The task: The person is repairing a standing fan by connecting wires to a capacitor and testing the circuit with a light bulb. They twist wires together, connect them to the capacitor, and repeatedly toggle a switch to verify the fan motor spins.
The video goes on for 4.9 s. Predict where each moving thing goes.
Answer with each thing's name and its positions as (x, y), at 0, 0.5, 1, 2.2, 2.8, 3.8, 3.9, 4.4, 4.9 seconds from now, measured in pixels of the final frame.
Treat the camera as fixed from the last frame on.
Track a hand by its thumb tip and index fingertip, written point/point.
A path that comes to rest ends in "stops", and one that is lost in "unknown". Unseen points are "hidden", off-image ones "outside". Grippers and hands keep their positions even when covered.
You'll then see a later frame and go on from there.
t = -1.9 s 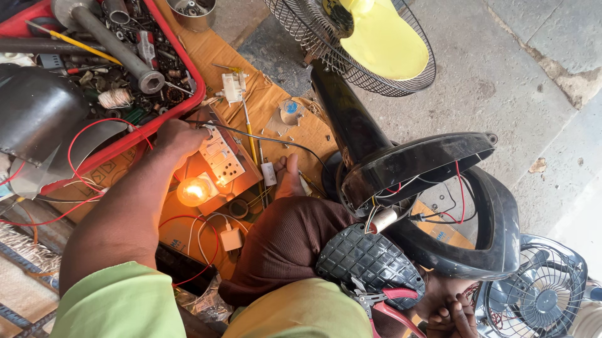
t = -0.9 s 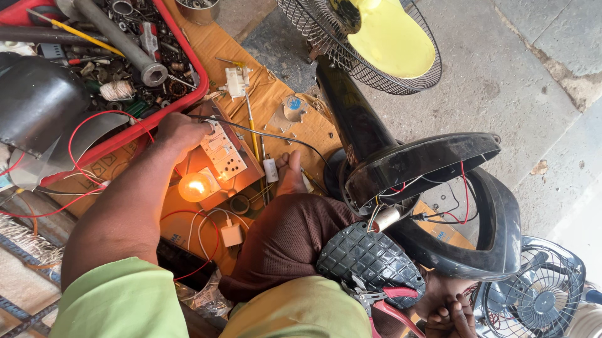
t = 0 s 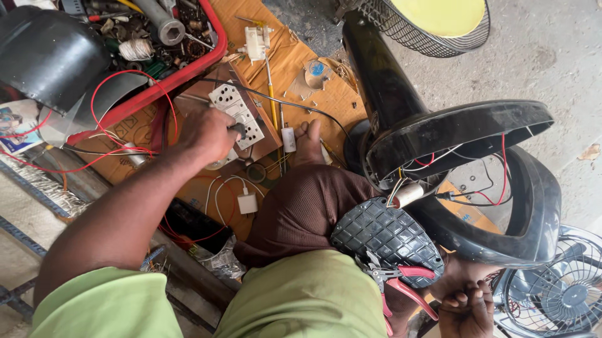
left hand: (239, 133)/(231, 131) (246, 140)/(237, 139) (249, 139)/(239, 140) (251, 140)/(239, 141) (249, 141)/(237, 138) (249, 141)/(238, 135) (253, 137)/(239, 133) (250, 133)/(238, 125) (250, 133)/(238, 125)
right hand: (480, 293)/(482, 290) (478, 294)/(479, 289) (472, 296)/(474, 291) (471, 297)/(475, 288) (469, 298)/(473, 289) (468, 296)/(472, 290) (468, 297)/(472, 290) (468, 298)/(471, 289) (467, 296)/(468, 287)

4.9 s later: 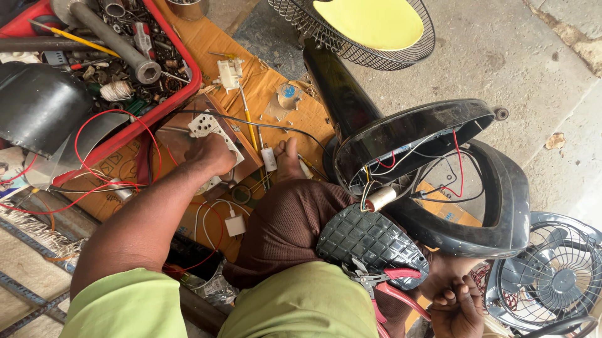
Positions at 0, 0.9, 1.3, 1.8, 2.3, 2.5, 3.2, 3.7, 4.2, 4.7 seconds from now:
black standing fan with yellow blades: (355, 113) (355, 113) (347, 118) (352, 126) (355, 122) stops
left hand: (232, 157)/(221, 151) (244, 130)/(229, 125) (280, 5)/(276, 2) (286, 2)/(279, 11) outside outside outside (305, 0)/outside (295, 3)/(278, 10) (290, 3)/(279, 11)

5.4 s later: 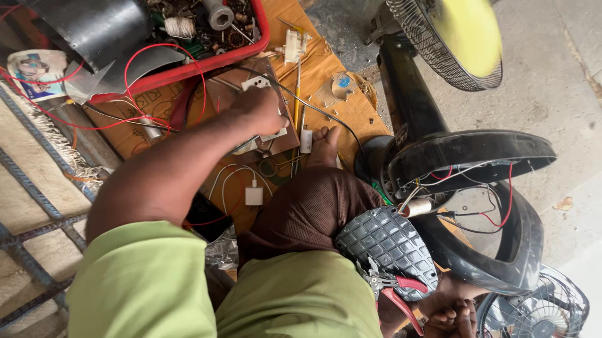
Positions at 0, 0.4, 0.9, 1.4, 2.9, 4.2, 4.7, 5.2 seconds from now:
black standing fan with yellow blades: (416, 117) (416, 117) (416, 117) (416, 117) (417, 121) (439, 126) (447, 128) (447, 128)
black power plug: (282, 121) hidden hidden hidden hidden hidden hidden (265, 185)
left hand: (282, 125)/(267, 108) (286, 129)/(274, 109) (275, 126)/(273, 129) (296, 146)/(284, 122) (400, 190)/(425, 142) (425, 198)/(449, 152) (382, 197)/(386, 176) (364, 214)/(361, 208)
right hand: (470, 306)/(468, 297) (473, 312)/(475, 301) (466, 319)/(468, 310) (466, 321)/(469, 314) (456, 327)/(458, 318) (451, 328)/(457, 315) (454, 328)/(459, 318) (456, 326)/(462, 317)

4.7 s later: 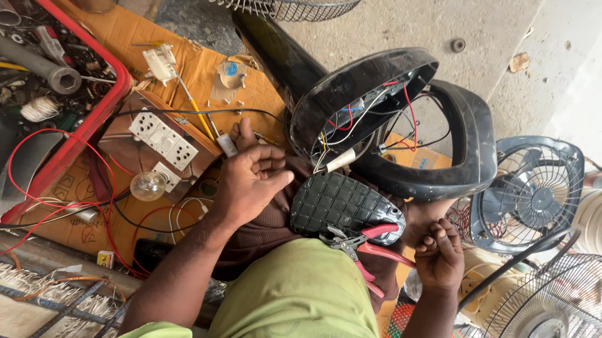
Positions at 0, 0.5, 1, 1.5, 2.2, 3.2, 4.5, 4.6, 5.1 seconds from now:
white cylindrical capacitor: (340, 160) (340, 160) (340, 160) (340, 160) (340, 160) (342, 162) (337, 190) (335, 186) (325, 182)
thin black wire: hidden hidden hidden hidden hidden (374, 142) (336, 154) (337, 152) (332, 140)
left hand: (292, 175)/(285, 152) (299, 192)/(295, 187) (296, 185)/(294, 183) (294, 187)/(292, 186) (294, 188)/(294, 185) (321, 178)/(321, 173) (323, 183)/(325, 173) (322, 181)/(321, 174) (317, 176)/(314, 171)
right hand: (444, 234)/(444, 223) (443, 231)/(445, 220) (441, 229)/(443, 219) (440, 231)/(442, 221) (442, 232)/(444, 222) (439, 234)/(440, 224) (344, 153)/(342, 152) (347, 150)/(344, 155) (345, 142)/(339, 150)

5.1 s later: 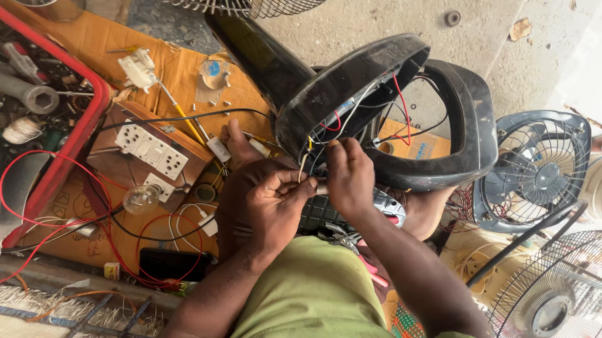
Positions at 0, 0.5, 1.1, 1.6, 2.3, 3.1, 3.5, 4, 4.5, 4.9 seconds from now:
white cylindrical capacitor: (321, 188) (323, 190) (325, 192) (323, 192) (320, 194) (322, 196) (323, 196) (318, 205) (314, 218) (318, 207)
thin black wire: (325, 144) (328, 144) (327, 151) (328, 154) (327, 151) (328, 151) (329, 152) (322, 157) (316, 165) (322, 164)
right hand: (338, 145)/(333, 154) (337, 146)/(334, 157) (339, 167)/(337, 147) (340, 152)/(337, 154) (342, 147)/(339, 156) (356, 153)/(343, 146) (342, 156)/(337, 151) (332, 157)/(324, 161) (330, 167)/(330, 163) (340, 158)/(333, 151)

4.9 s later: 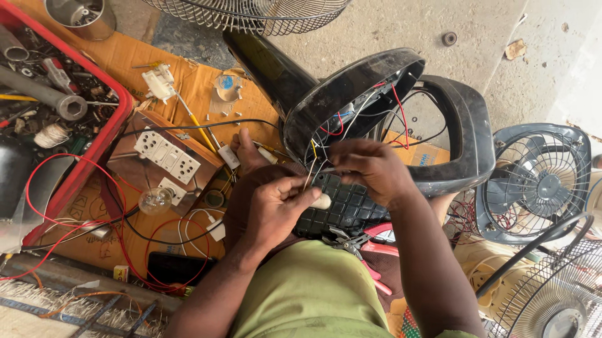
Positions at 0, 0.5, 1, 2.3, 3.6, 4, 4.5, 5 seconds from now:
white cylindrical capacitor: (321, 201) (311, 202) (311, 202) (301, 203) (331, 202) hidden hidden hidden
thin black wire: (325, 162) hidden hidden hidden hidden (343, 190) (336, 196) (349, 194)
left hand: (313, 191)/(315, 183) (317, 171)/(287, 112) (316, 168)/(293, 109) (307, 176)/(306, 144) (329, 201)/(337, 193) (334, 195)/(338, 189) (333, 201)/(333, 197) (326, 199)/(325, 199)
right hand: (342, 157)/(335, 150) (303, 119)/(311, 109) (316, 127)/(306, 115) (306, 167)/(301, 161) (350, 188)/(353, 182) (344, 209)/(344, 185) (341, 209)/(339, 196) (352, 197)/(357, 195)

